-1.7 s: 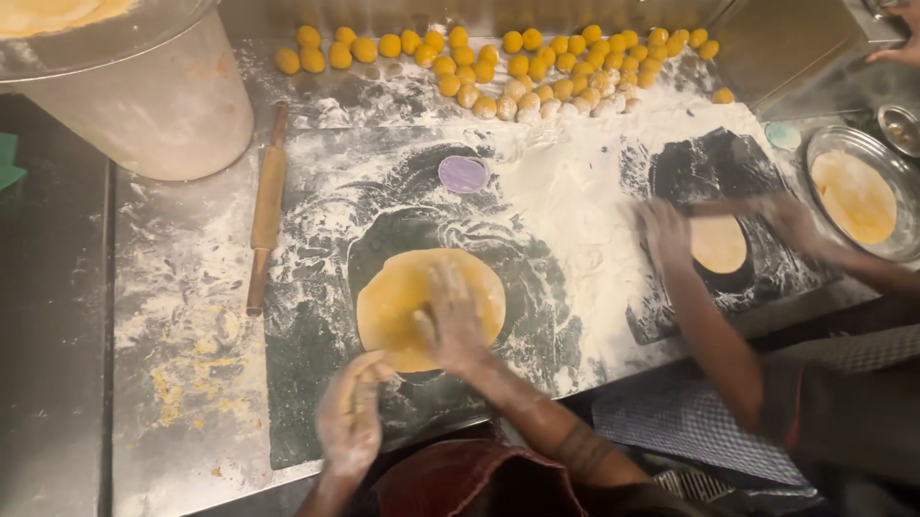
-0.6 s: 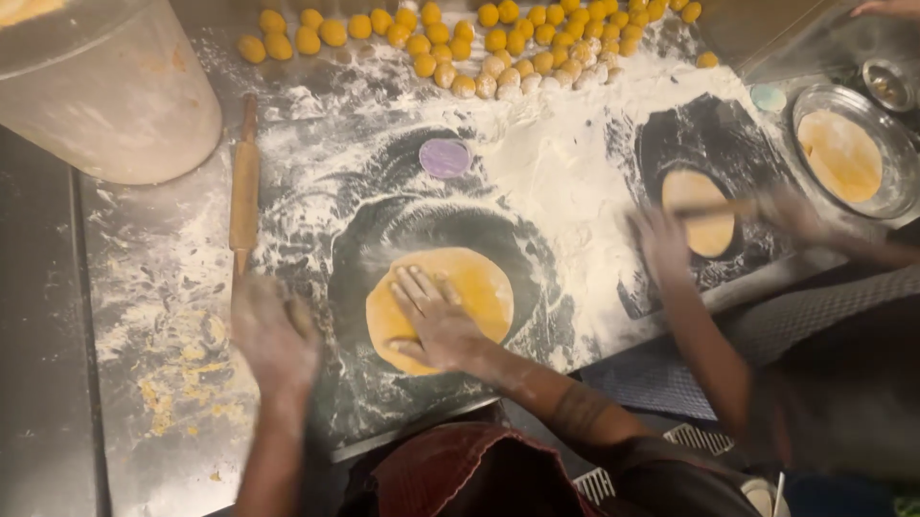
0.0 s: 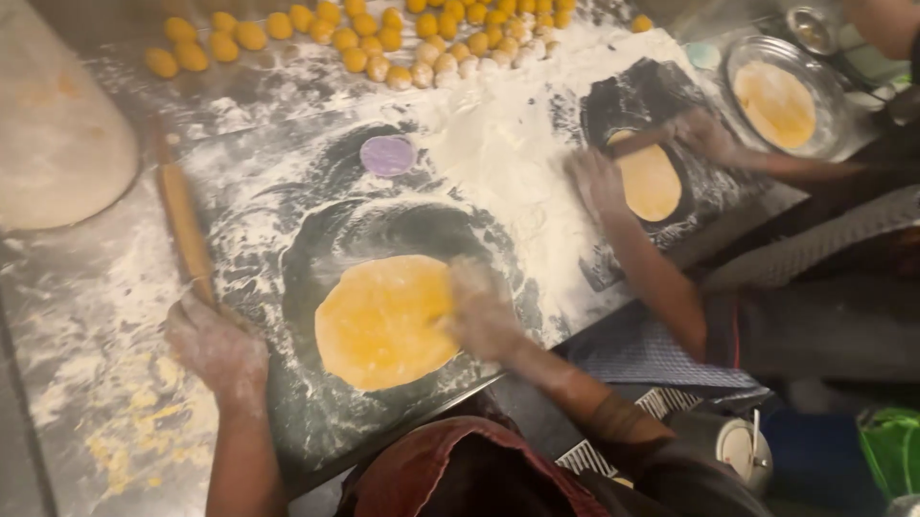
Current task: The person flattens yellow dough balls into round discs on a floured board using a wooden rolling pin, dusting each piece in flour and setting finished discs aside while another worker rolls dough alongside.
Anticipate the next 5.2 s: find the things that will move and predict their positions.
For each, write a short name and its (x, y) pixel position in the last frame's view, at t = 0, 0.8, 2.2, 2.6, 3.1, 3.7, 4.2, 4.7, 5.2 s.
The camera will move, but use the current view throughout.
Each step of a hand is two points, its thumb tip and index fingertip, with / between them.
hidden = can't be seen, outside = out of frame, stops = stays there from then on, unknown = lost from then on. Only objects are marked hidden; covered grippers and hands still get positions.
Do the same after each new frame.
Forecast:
light wooden rolling pin: (183, 218) (191, 219) (193, 223) (254, 221) (383, 297) (357, 257) (357, 266) (404, 264) (406, 284)
left hand: (227, 308)/(193, 296) (233, 304)/(198, 291) (232, 309)/(196, 295) (236, 309)/(216, 301) (304, 332)/(324, 302) (298, 307)/(307, 284) (291, 334)/(283, 311) (338, 344)/(326, 321) (333, 334)/(331, 307)
right hand: (433, 315)/(455, 261) (519, 247)/(517, 249) (353, 423)/(343, 346) (391, 340)/(394, 284) (460, 278)/(449, 267) (433, 258)/(428, 244) (408, 238)/(391, 225) (422, 233)/(408, 228) (463, 266)/(455, 260)

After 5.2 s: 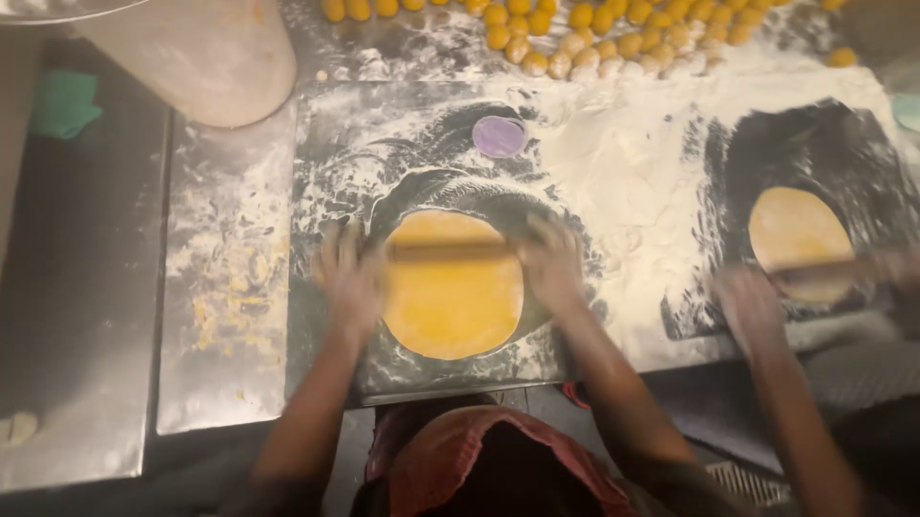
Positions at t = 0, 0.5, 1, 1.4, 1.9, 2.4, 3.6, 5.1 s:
light wooden rolling pin: (448, 251) (443, 245) (431, 251) (383, 295) (415, 299) (451, 272) (453, 314) (499, 186)
left hand: (381, 274)/(387, 249) (377, 226)/(401, 215) (401, 209)/(412, 212) (333, 233)/(354, 235) (329, 297)/(341, 278) (365, 329)/(379, 299) (366, 322)/(393, 306) (461, 150)/(472, 136)
right hand: (522, 253)/(517, 244) (505, 283)/(509, 269) (477, 315)/(487, 302) (445, 340)/(447, 317) (502, 318)/(488, 298) (515, 243)/(499, 234) (535, 320)/(525, 303) (533, 238)/(544, 227)

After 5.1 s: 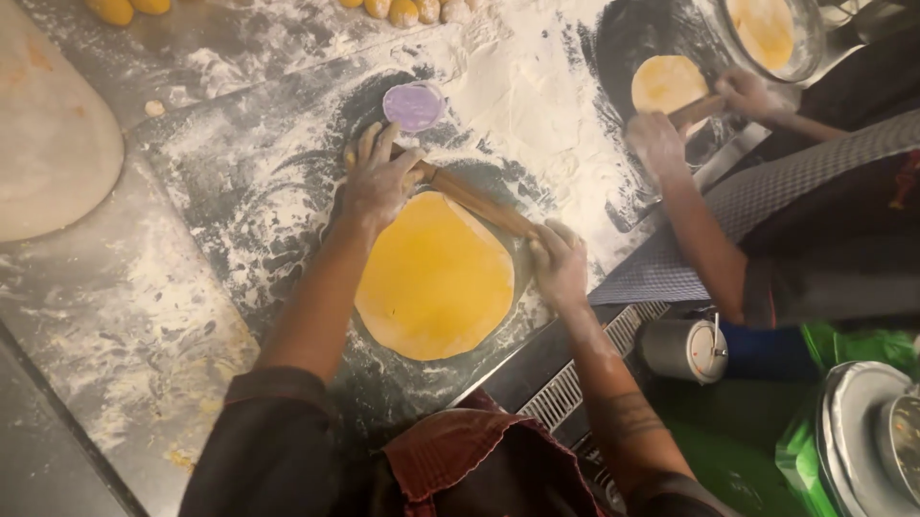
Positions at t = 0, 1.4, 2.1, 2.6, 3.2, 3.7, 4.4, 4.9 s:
light wooden rolling pin: (477, 201) (329, 199) (417, 238) (406, 213) (415, 199) (423, 250) (408, 267) (384, 263)
left hand: (418, 177)/(421, 156) (283, 305)/(268, 293) (352, 335)/(334, 319) (319, 245)/(320, 228) (333, 201)/(346, 184) (325, 248)/(338, 235) (336, 334)/(340, 312) (339, 353)/(328, 332)
right hand: (534, 241)/(537, 224) (446, 319)/(421, 271) (528, 246)/(539, 192) (474, 197)/(462, 179) (485, 216)/(483, 200) (497, 251)/(488, 233) (469, 216)/(447, 204) (418, 199)/(397, 194)

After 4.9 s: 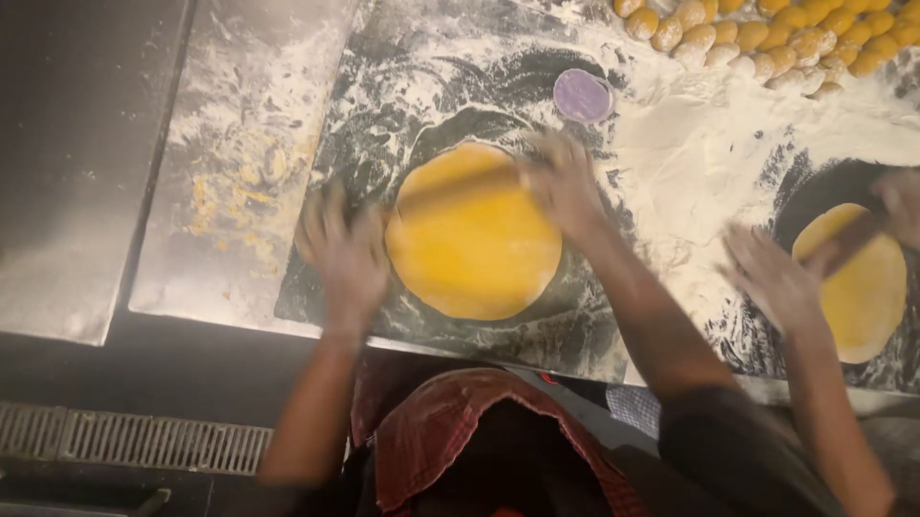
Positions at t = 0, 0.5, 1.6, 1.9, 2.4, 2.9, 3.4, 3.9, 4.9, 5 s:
light wooden rolling pin: (457, 191) (498, 161) (559, 236) (476, 275) (410, 148) (352, 105) (347, 93) stops
round purple silicone brush: (582, 96) (582, 96) (582, 96) (582, 96) (582, 96) (610, 106) (609, 222) (555, 318) (507, 198) (503, 193)
left hand: (373, 224)/(381, 204) (419, 146)/(424, 130) (528, 166)/(536, 175) (416, 216)/(449, 213) (354, 202)/(350, 186) (333, 197)/(324, 177) (465, 231)/(445, 197) (534, 320)/(531, 293) (394, 264)/(391, 237) (385, 265)/(389, 231)
right hand: (526, 183)/(515, 166) (571, 193)/(571, 175) (572, 310)/(584, 295) (506, 353)/(522, 337) (569, 262)/(586, 251) (626, 135)/(632, 121) (631, 234)/(627, 228) (594, 327)/(587, 321) (482, 241)/(522, 173) (463, 244)/(492, 185)

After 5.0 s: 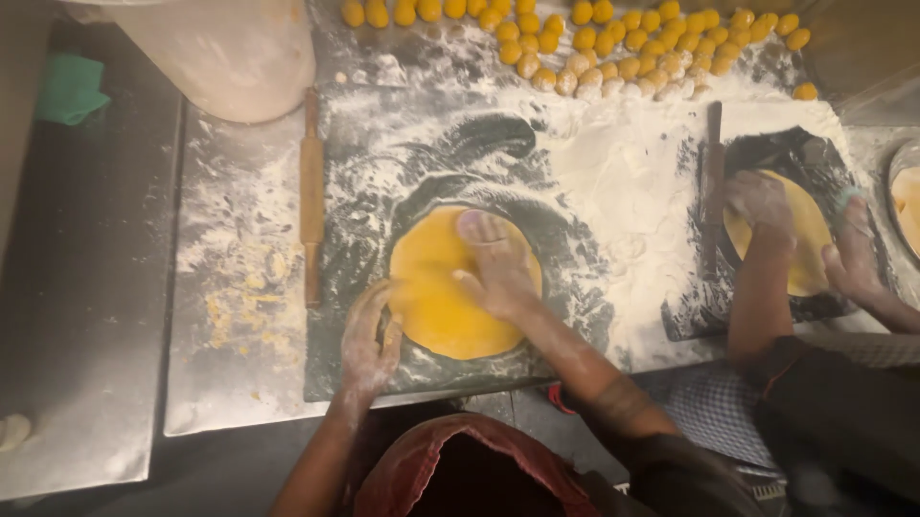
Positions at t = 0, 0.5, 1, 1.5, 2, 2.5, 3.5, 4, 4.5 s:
yellow dough disc: (464, 281) (464, 281) (464, 281) (464, 281) (464, 281) (464, 281) (468, 285) (394, 307) (377, 331)
round purple silicone brush: (479, 228) (409, 249) (449, 305) (511, 291) (524, 259) (469, 264) (542, 189) stops
left hand: (396, 317)/(392, 286) (365, 310)/(365, 284) (363, 312)/(364, 284) (394, 328)/(404, 307) (404, 320)/(412, 304) (403, 314)/(407, 299) (386, 310)/(380, 296) (412, 274)/(414, 266) (400, 306)/(398, 324)
right hand: (456, 283)/(466, 226) (387, 308)/(400, 251) (398, 356)/(437, 295) (448, 332)/(487, 285) (481, 299)/(508, 255) (453, 332)/(463, 273) (535, 265)/(539, 257) (464, 321)/(463, 304) (515, 303)/(513, 294)

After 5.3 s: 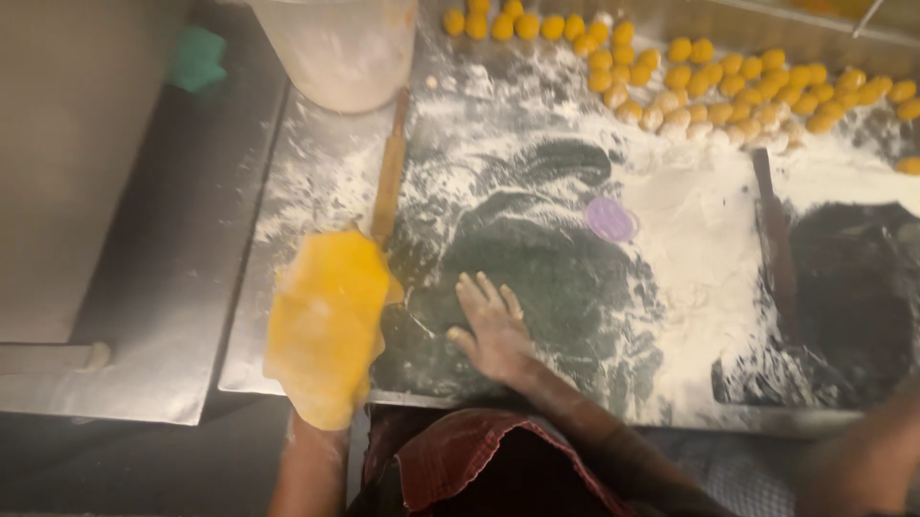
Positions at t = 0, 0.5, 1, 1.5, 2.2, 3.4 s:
yellow dough disc: (331, 323) outside outside stops
light wooden rolling pin: (388, 187) (388, 187) (388, 187) (388, 187) (388, 187) (349, 179)
left hand: (379, 283)/(376, 279) (463, 134)/(463, 107) (463, 284)/(469, 260) (418, 309)/(417, 274) (446, 297)/(437, 263) (326, 272)/(325, 264)
right hand: (457, 333)/(459, 288) (454, 327)/(463, 290) (449, 323)/(465, 278) (478, 333)/(507, 284) (531, 279)/(562, 234) (354, 302)/(386, 245)

